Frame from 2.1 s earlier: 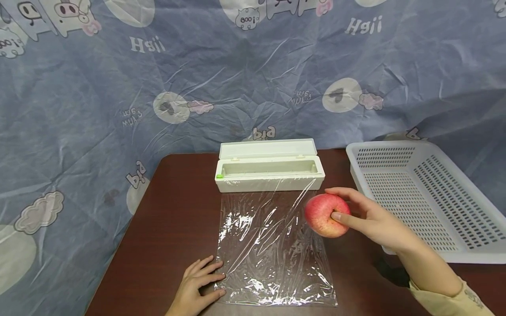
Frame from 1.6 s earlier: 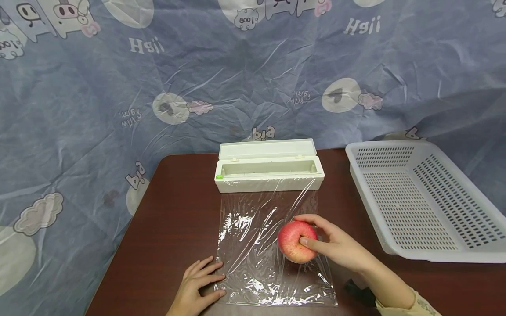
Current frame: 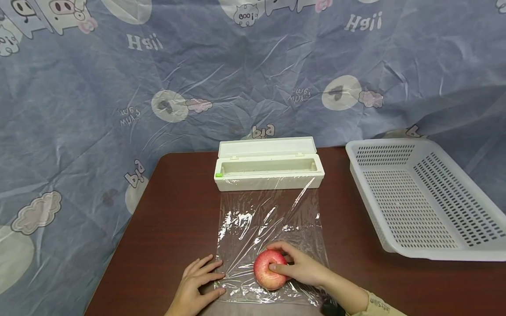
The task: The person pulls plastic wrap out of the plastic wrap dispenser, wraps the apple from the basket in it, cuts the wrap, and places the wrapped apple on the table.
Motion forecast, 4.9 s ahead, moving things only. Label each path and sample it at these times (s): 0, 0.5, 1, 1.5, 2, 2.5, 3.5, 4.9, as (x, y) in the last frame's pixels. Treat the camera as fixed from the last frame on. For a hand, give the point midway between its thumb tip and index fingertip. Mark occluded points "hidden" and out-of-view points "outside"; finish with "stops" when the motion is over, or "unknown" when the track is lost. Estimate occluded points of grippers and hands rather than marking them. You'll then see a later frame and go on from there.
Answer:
left hand: (230, 285) (231, 284) (229, 284) (231, 289) (239, 299) (236, 298) (245, 293) (266, 273)
right hand: (274, 259) (274, 257) (285, 260) (305, 278) (315, 301) (316, 295) (310, 288) (287, 268)

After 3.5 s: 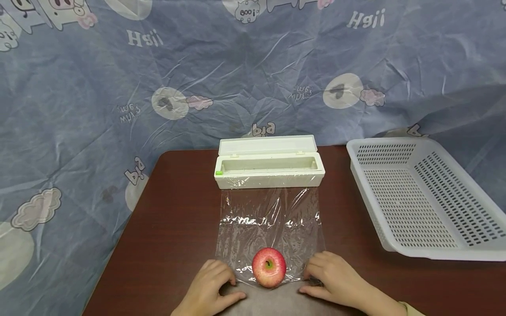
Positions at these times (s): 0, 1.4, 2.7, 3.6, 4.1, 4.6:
red apple: (269, 267) (269, 266) (268, 253) (267, 244) (268, 241) (268, 240)
clear plastic wrap sheet: (270, 233) (271, 228) (271, 222) (270, 218) stops
left hand: (244, 291) (265, 271) (263, 248) (261, 235) (263, 235) (266, 241)
right hand: (309, 286) (287, 266) (285, 249) (284, 238) (285, 239) (285, 234)

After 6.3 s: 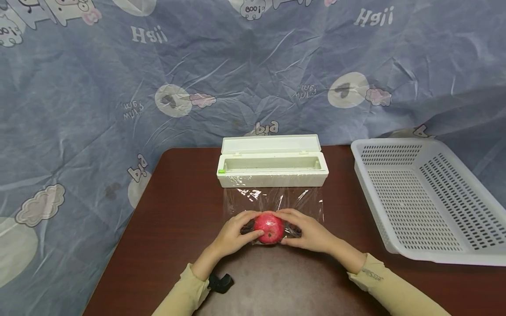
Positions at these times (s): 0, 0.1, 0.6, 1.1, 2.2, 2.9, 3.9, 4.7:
red apple: (270, 228) (269, 227) (270, 221) (270, 217) (271, 211) (270, 209) (270, 195) (269, 189)
clear plastic wrap sheet: (273, 205) (273, 205) (273, 201) (273, 198) (278, 202) (277, 198) (284, 195) (283, 188)
left hand: (269, 224) (268, 222) (268, 212) (268, 208) (267, 215) (271, 205) (269, 189) (269, 189)
right hand: (283, 228) (282, 227) (285, 221) (289, 214) (293, 209) (282, 207) (282, 196) (283, 187)

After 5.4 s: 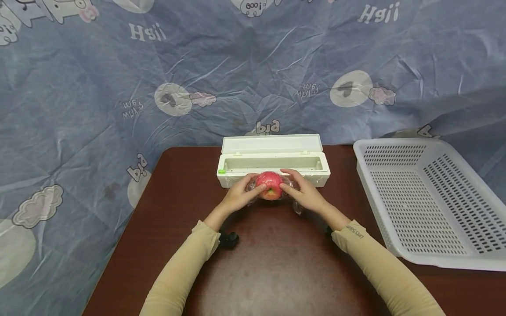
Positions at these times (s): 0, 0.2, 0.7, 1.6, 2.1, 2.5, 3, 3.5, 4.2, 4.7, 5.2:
right hand: (286, 180) (284, 187) (291, 187) (279, 189) (280, 188) (280, 189) (279, 189) (279, 188) (279, 187) (279, 187) (279, 170)

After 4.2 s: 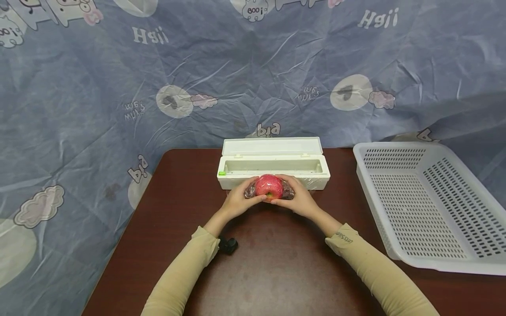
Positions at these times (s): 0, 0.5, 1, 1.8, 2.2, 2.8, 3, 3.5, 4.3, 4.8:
clear plastic wrap sheet: (286, 190) (286, 190) (290, 195) (288, 197) (251, 192) stops
right hand: (279, 189) (279, 189) (279, 173) (245, 154) (232, 165) (226, 168) (226, 171) (227, 171) (234, 171) (237, 171)

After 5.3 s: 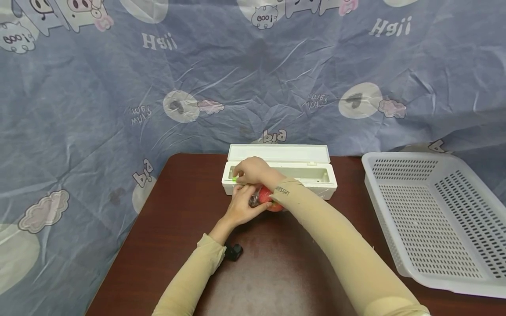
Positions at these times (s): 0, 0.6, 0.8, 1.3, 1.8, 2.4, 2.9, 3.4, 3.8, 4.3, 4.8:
red apple: (268, 197) (268, 198) (268, 198) (269, 197) (270, 197) (274, 197) (276, 197) (277, 197) stops
clear plastic wrap sheet: (255, 199) (255, 199) (255, 199) (254, 199) (255, 198) (293, 203) (295, 203) (297, 203) (299, 202) stops
white plastic wrap dispenser: (280, 173) (280, 173) (280, 173) (281, 173) (283, 173) (282, 173) (285, 174) (288, 174) stops
green cutter slider: (235, 179) (234, 180) (234, 180) (237, 181) (242, 181) (251, 180) (254, 181) (259, 181) (263, 181) (271, 180) (282, 180)
right hand: (241, 179) (239, 179) (240, 179) (242, 180) (249, 180) (257, 179) (261, 179) (266, 180) (270, 180) (278, 180) (290, 180)

